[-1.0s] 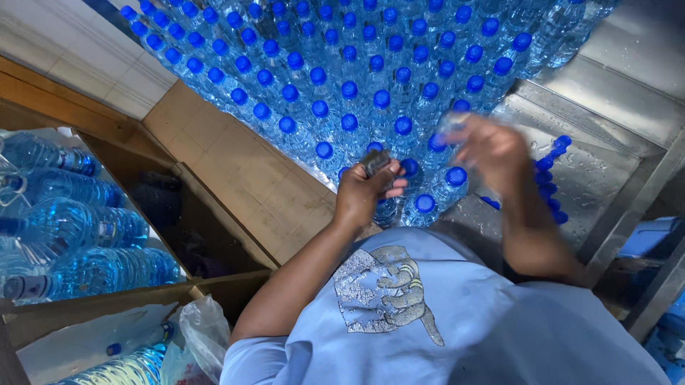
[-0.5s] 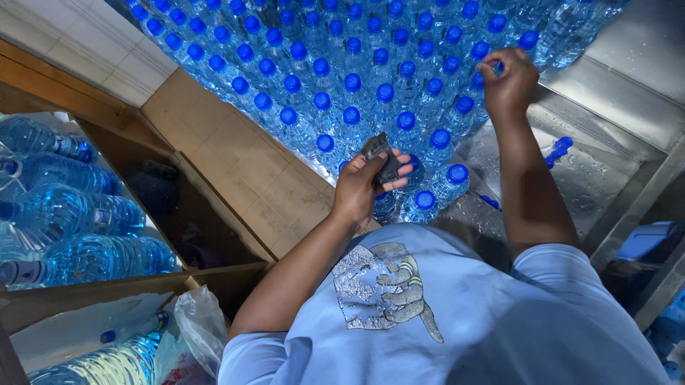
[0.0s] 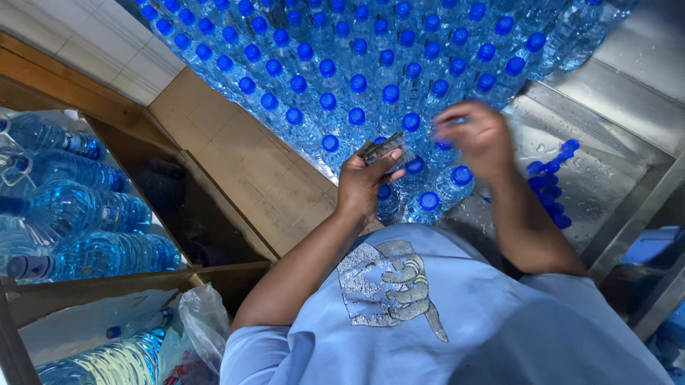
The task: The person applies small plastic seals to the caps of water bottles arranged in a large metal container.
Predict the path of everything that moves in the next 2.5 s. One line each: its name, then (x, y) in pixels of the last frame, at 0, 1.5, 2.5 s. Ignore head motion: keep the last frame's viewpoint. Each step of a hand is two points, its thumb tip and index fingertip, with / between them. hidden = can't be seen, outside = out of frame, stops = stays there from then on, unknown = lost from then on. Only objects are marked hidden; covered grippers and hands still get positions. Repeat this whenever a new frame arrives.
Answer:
stack of plastic seals: (382, 149) (371, 149) (368, 147)
right hand: (447, 135)/(444, 113) (469, 54)/(480, 31) (398, 140)/(400, 130)

